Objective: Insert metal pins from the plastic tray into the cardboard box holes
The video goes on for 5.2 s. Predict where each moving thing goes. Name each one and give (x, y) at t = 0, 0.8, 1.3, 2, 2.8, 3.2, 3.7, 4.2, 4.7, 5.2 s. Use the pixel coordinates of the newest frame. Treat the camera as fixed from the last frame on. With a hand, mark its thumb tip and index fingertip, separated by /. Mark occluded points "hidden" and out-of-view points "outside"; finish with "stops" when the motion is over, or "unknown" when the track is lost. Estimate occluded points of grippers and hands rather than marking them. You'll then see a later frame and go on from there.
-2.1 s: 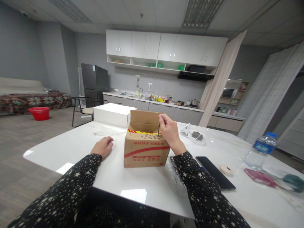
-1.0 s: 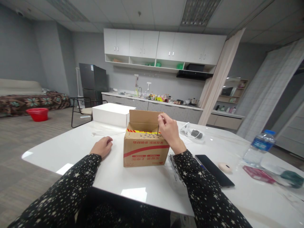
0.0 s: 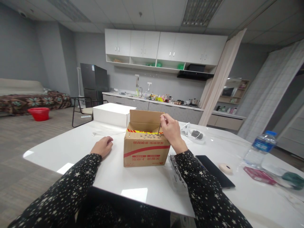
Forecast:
right hand: (162, 117)/(159, 119) (159, 117)/(156, 120) (156, 118)/(153, 121) (161, 117)/(158, 120) (156, 119)/(153, 121) (158, 118)/(156, 120) (159, 117)/(156, 120) (158, 118)/(155, 120) (163, 118)/(160, 120) (159, 118)/(156, 120)

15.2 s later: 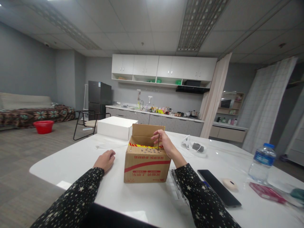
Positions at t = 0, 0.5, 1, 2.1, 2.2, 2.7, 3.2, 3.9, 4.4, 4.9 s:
left hand: (113, 156)/(114, 156) (113, 156)/(114, 156) (113, 156)/(114, 155) (113, 156)/(115, 156) (113, 156)/(115, 156) (113, 156)/(115, 156) (113, 155)/(115, 153) (151, 149)/(145, 144) (151, 151)/(145, 140) (151, 150)/(144, 136)
right hand: (159, 131)/(154, 135) (159, 131)/(155, 135) (155, 131)/(152, 138) (158, 130)/(154, 136) (158, 131)/(154, 136) (159, 132)/(155, 136) (157, 131)/(155, 136) (159, 128)/(155, 142) (159, 127)/(156, 139) (162, 131)/(158, 137)

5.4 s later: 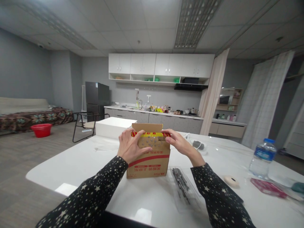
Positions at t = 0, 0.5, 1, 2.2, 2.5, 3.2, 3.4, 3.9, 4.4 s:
left hand: (150, 148)/(143, 133) (136, 136)/(132, 134) (137, 138)/(134, 136) (138, 138)/(138, 135) stops
right hand: (163, 137)/(161, 134) (161, 143)/(160, 132) (162, 141)/(168, 128) (160, 143)/(168, 131) (159, 143)/(168, 131) (162, 139)/(168, 131) (162, 139)/(168, 132) (161, 137)/(168, 132) (160, 137)/(168, 132)

